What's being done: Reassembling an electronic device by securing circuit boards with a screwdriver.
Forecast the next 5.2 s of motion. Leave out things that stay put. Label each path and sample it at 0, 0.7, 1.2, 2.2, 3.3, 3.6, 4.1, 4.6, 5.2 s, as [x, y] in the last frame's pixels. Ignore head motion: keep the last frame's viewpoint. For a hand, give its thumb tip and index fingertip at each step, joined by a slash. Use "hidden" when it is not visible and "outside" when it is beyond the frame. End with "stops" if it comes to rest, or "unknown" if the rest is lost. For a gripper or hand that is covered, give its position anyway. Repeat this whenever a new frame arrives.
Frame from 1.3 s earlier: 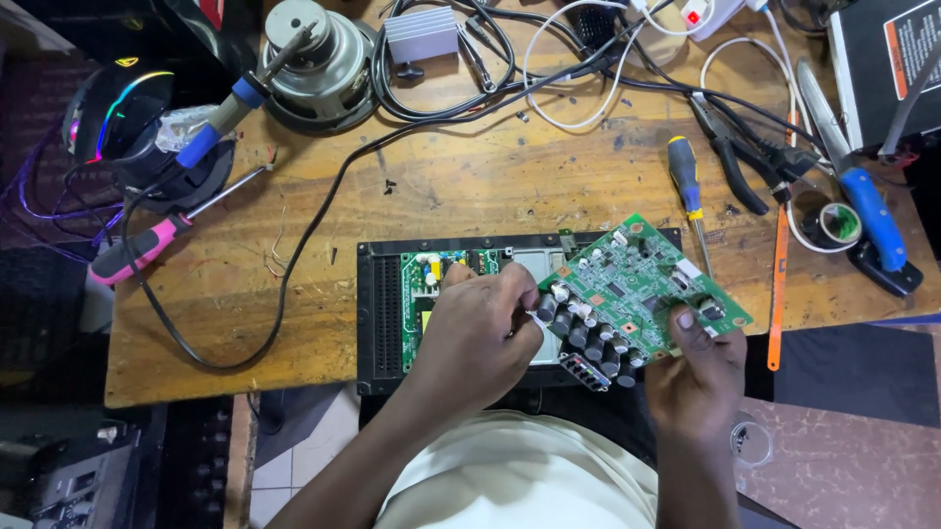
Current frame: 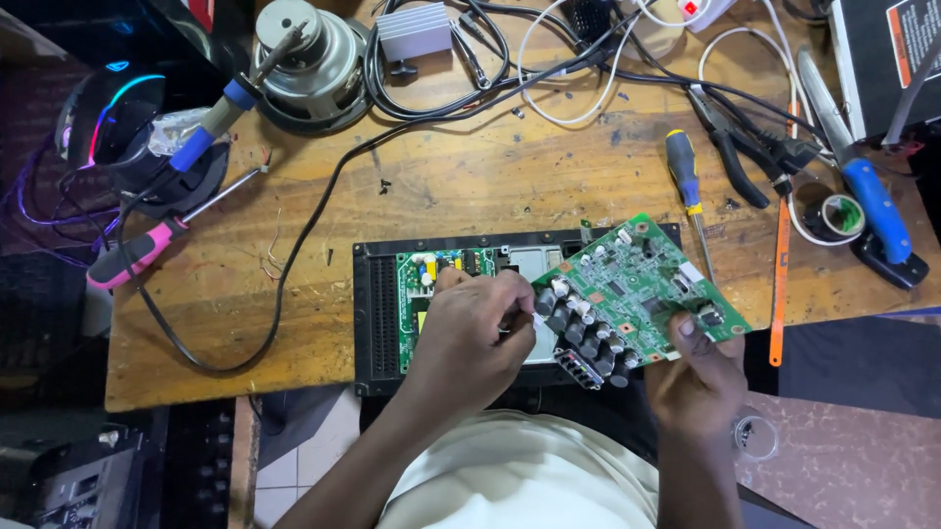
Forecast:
left hand: [523, 318]/[525, 321] [537, 343]/[538, 320] [538, 342]/[537, 328] [538, 342]/[528, 294] [541, 353]/[527, 298] [539, 343]/[531, 296] [542, 342]/[531, 303] [535, 347]/[531, 304] [528, 336]/[533, 306]
right hand: [678, 319]/[715, 262] [679, 307]/[688, 279] [675, 303]/[674, 294] [676, 309]/[676, 291] [669, 298]/[668, 299] [671, 296]/[675, 314] [678, 301]/[679, 295] [675, 297]/[676, 295] [680, 296]/[679, 285]

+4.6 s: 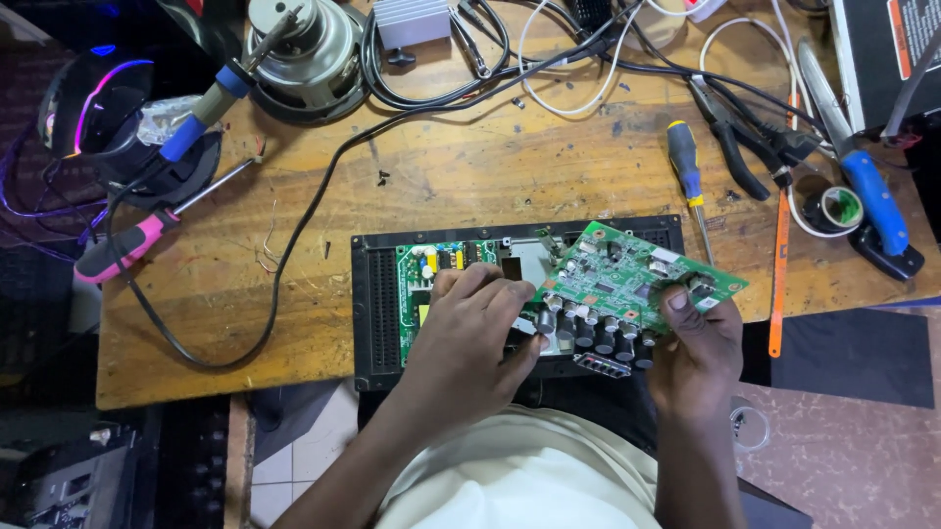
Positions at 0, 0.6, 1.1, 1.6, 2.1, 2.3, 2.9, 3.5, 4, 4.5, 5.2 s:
green circuit board with black capacitors: [632, 294] [633, 290] [633, 290] [633, 290] [633, 289] [634, 289] [632, 288] [632, 290] [622, 291] [544, 327] [627, 330]
left hand: [539, 340]/[534, 297] [531, 329]/[536, 298] [543, 334]/[534, 295] [536, 329]/[533, 299] [547, 337]/[535, 296] [543, 341]/[536, 294] [549, 335]/[534, 293] [537, 335]/[534, 294] [544, 330]/[535, 295] [523, 330]/[525, 278] [575, 409]/[595, 382]
right hand: [678, 288]/[678, 286] [681, 288]/[680, 277] [680, 289]/[680, 283] [681, 288]/[677, 279] [677, 287]/[678, 278] [678, 289]/[679, 279] [674, 287]/[676, 279] [676, 289]/[678, 288] [663, 290]/[660, 282] [579, 374]/[546, 308] [684, 311]/[683, 248]

